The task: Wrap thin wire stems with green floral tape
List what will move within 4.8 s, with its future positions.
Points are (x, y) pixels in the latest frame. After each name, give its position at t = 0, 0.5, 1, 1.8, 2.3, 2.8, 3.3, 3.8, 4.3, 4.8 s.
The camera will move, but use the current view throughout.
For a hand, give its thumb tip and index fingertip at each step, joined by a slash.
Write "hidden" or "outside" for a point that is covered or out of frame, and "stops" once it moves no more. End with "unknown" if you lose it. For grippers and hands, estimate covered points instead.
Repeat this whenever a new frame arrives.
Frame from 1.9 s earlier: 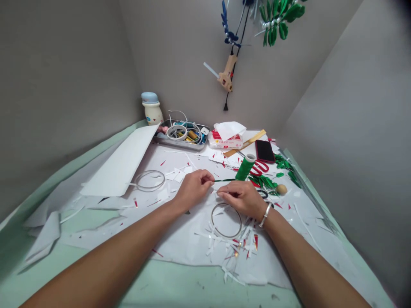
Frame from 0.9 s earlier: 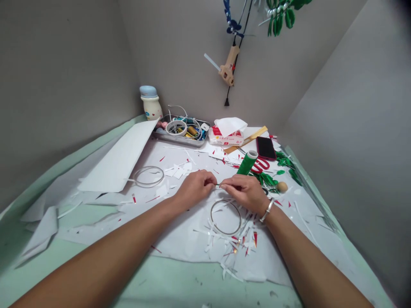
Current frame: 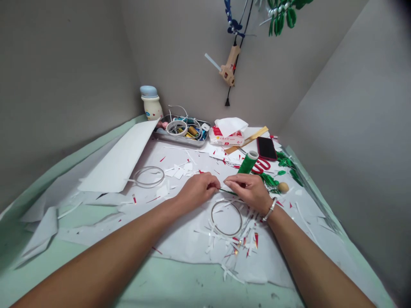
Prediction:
green wrapped wire stem: (228, 192) (227, 176) (225, 190) (235, 196) (235, 193) (235, 195) (238, 191) (221, 188) (227, 175) (236, 197)
left hand: (214, 189)/(219, 190) (218, 180)/(218, 179) (215, 189)/(220, 190) (221, 193)/(223, 194) (221, 192)/(224, 192) (222, 193)/(226, 188) (222, 190)/(224, 191) (215, 189)/(217, 190) (215, 179)/(216, 180) (221, 193)/(224, 195)
right hand: (228, 183)/(224, 186) (224, 190)/(220, 192) (227, 184)/(223, 186) (230, 181)/(228, 184) (231, 180)/(229, 184) (231, 181)/(229, 184) (229, 183)/(226, 186) (225, 188)/(221, 189) (224, 191)/(221, 194) (232, 180)/(228, 182)

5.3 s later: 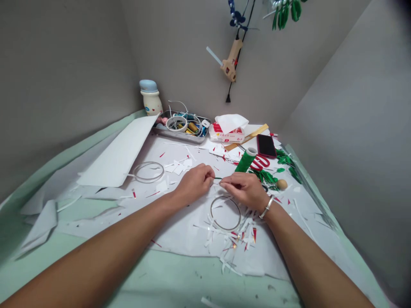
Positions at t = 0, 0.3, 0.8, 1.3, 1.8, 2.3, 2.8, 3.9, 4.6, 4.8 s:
green wrapped wire stem: (218, 179) (236, 192) (218, 178) (229, 173) (233, 193) (225, 172) (238, 185) (225, 170) (230, 173) (223, 174)
left hand: (211, 179)/(214, 180) (222, 187)/(225, 189) (210, 179)/(214, 181) (218, 177)/(219, 177) (218, 187)/(222, 190) (211, 174)/(213, 175) (221, 183)/(224, 185) (212, 173)/(213, 174) (217, 175)/(218, 176) (211, 176)/(214, 177)
right hand: (224, 185)/(219, 187) (231, 175)/(228, 177) (223, 186)/(219, 187) (224, 186)/(221, 189) (231, 176)/(227, 177) (221, 190)/(217, 192) (229, 179)/(226, 181) (221, 190)/(217, 192) stops

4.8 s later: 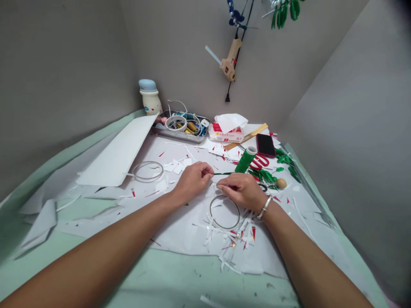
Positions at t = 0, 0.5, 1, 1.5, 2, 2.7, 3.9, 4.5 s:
green wrapped wire stem: (222, 174) (236, 183) (222, 183) (235, 192) (223, 173) (224, 170) (232, 192) (220, 177)
left hand: (210, 176)/(213, 176) (221, 183)/(223, 184) (214, 183)/(217, 184) (221, 187)/(224, 189) (210, 176)/(213, 177) (212, 173)/(214, 174) (217, 187)/(222, 189) (210, 178)/(213, 178)
right hand: (221, 187)/(217, 189) (228, 178)/(225, 180) (225, 181)/(221, 182) (229, 174)/(227, 177) (220, 187)/(216, 188) (220, 188)/(216, 190) (230, 175)/(226, 177) (220, 187)/(216, 188)

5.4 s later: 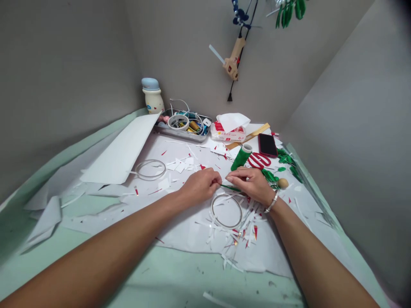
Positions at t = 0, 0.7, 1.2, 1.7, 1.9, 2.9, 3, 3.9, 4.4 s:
green wrapped wire stem: (230, 187) (240, 190) (227, 183) (220, 156) (219, 153) (239, 176) (230, 168) (233, 169) (229, 186)
left hand: (216, 184)/(221, 186) (227, 192)/(226, 192) (218, 186)/(220, 187) (214, 170)/(212, 167) (214, 167)/(212, 165) (223, 178)/(224, 178) (220, 172)/(220, 172) (221, 174)/(221, 174) (217, 183)/(221, 186)

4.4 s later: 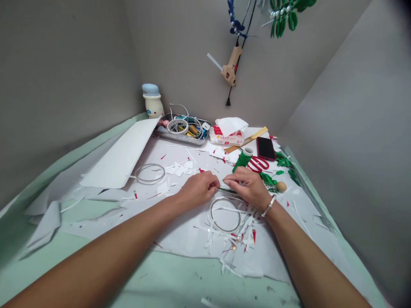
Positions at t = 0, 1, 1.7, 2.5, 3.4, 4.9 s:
green wrapped wire stem: (227, 190) (238, 188) (235, 195) (233, 194) (231, 190) (227, 174)
left hand: (215, 188)/(219, 190) (223, 186)/(224, 187) (220, 189)/(224, 191) (219, 189)/(223, 190) (216, 186)/(221, 188) (218, 179)/(219, 177)

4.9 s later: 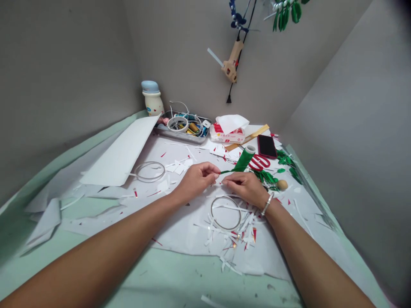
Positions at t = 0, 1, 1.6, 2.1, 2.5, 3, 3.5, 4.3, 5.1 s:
green wrapped wire stem: (227, 172) (225, 169) (237, 181) (219, 178) (234, 191) (223, 171) (235, 195) (234, 193) (225, 186)
left hand: (218, 176)/(219, 175) (212, 173)/(214, 173) (221, 182)/(223, 182) (211, 180)/(216, 179) (218, 187)/(223, 188) (211, 175)/(214, 175) (219, 190)/(225, 191) (217, 188)/(223, 189) (214, 184)/(220, 185)
right hand: (225, 183)/(222, 185) (220, 189)/(218, 191) (230, 177)/(227, 178) (222, 185)/(220, 185) (229, 177)/(225, 178) (220, 189)/(217, 190) (229, 178)/(226, 179) (228, 177)/(225, 179) (226, 181)/(223, 182)

